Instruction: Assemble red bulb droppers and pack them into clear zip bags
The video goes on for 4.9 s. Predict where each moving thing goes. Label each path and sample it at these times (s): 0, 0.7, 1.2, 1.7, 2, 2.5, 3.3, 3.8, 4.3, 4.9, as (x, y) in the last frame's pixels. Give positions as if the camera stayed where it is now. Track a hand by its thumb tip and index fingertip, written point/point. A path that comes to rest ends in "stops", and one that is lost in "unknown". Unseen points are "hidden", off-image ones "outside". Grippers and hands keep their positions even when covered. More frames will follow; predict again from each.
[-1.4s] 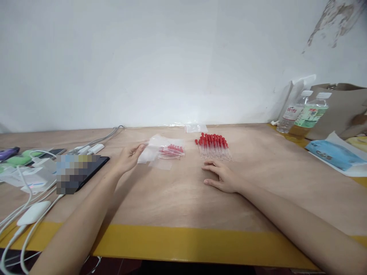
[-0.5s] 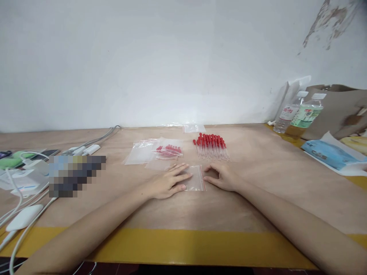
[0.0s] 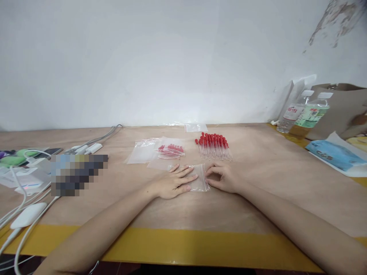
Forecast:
red bulb dropper: hidden hidden hidden hidden (207, 137) (218, 161) (196, 179) stops
red bulb dropper: hidden hidden hidden hidden hidden hidden hidden hidden (209, 137) (222, 164)
right hand: (208, 180)/(205, 178) (210, 186)/(207, 189) (209, 145)/(212, 149) (202, 134)/(202, 135) (210, 130)/(209, 130) (228, 152)/(230, 154) (215, 165)/(212, 164) (207, 134)/(206, 133) (211, 129)/(210, 129) (231, 153)/(233, 157)

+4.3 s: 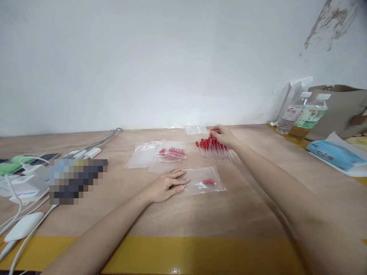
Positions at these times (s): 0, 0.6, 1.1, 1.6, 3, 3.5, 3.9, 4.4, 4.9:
red bulb dropper: (210, 139) (225, 167) (218, 171) (202, 180) stops
red bulb dropper: hidden hidden hidden hidden (234, 149) (223, 169) (235, 164) (225, 171) (212, 177)
right hand: (212, 132)/(210, 131) (233, 156)/(236, 159) (228, 164)/(230, 164) (215, 179)/(212, 178) (236, 137)/(236, 138) (232, 158)/(233, 162) (244, 153)/(245, 156) (233, 161)/(235, 165) (220, 176)/(221, 172)

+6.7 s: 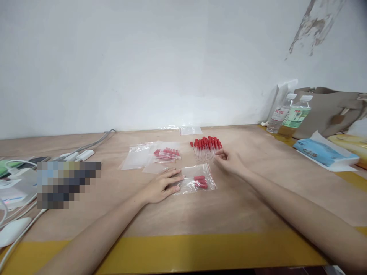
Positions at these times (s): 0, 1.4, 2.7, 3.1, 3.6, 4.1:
red bulb dropper: hidden (215, 167) (192, 175) stops
red bulb dropper: hidden hidden hidden (213, 140) (222, 162) (206, 170)
right hand: (215, 157)/(215, 155) (222, 158)/(225, 161) (210, 137)/(211, 138) (210, 135)/(209, 136) (229, 150)/(231, 153) (215, 165)/(217, 165)

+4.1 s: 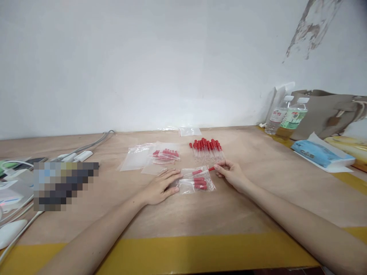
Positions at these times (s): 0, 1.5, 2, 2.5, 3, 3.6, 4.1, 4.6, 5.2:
clear zip bag: (195, 180) (180, 151) (173, 153) stops
clear zip bag: hidden hidden (149, 164) (195, 184) (201, 188) (198, 186) (198, 186) (199, 184) (199, 182)
red bulb dropper: hidden hidden hidden hidden (214, 145) (224, 165) (224, 170) (222, 170) (209, 175)
left hand: (177, 189)/(184, 176) (164, 176)/(163, 179) (151, 164)/(158, 160) (174, 192)/(184, 192) (183, 200)/(191, 187) (178, 195)/(187, 183) (178, 194)/(186, 183) (178, 195)/(187, 183) (182, 191)/(188, 181)
right hand: (214, 166)/(216, 166) (194, 146)/(193, 145) (179, 162)/(182, 163) (213, 151)/(212, 152) (211, 141)/(211, 142) (229, 148)/(232, 150) (228, 155)/(230, 158) (226, 156)/(229, 159) (216, 177)/(217, 174)

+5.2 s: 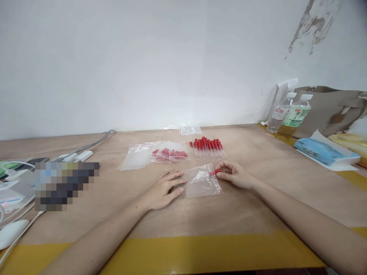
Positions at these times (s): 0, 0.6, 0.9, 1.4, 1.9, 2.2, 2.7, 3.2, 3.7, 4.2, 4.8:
red bulb dropper: (210, 174) (201, 180) (201, 187) stops
red bulb dropper: hidden hidden hidden hidden hidden hidden (222, 144) (229, 164) (223, 172) (204, 182) (200, 185)
left hand: (182, 191)/(188, 180) (184, 190)/(188, 179) (183, 194)/(189, 182) (182, 195)/(183, 189) (182, 193)/(190, 186) (182, 192)/(191, 187) (183, 193)/(190, 186) (183, 192)/(190, 187) (183, 192)/(190, 184) (184, 192)/(190, 179) (183, 193)/(190, 184)
right hand: (217, 176)/(218, 173) (210, 184)/(209, 180) (215, 187)/(213, 186) (215, 183)/(213, 186) (217, 141)/(218, 141) (217, 142)/(218, 142) (220, 138)/(221, 138) (234, 155)/(236, 155) (228, 164)/(232, 163) (216, 180)/(216, 178) (223, 149)/(224, 147)

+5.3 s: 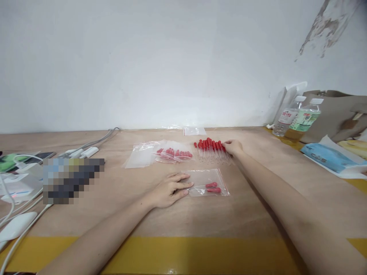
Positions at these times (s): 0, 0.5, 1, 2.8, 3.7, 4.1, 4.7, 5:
red bulb dropper: hidden (238, 157) (217, 174) (205, 181) stops
red bulb dropper: hidden hidden hidden (235, 154) (213, 175) (216, 174) (214, 174) (207, 178)
left hand: (187, 193)/(194, 184) (187, 192)/(195, 184) (187, 192)/(193, 179) (187, 192)/(193, 184) (188, 192)/(193, 177) stops
right hand: (222, 144)/(224, 145) (241, 143)/(243, 143) (226, 168)/(229, 167) (232, 151)/(234, 149) (218, 176)/(221, 174) (221, 175)/(223, 174) (220, 176)/(219, 170) (216, 175)/(215, 178)

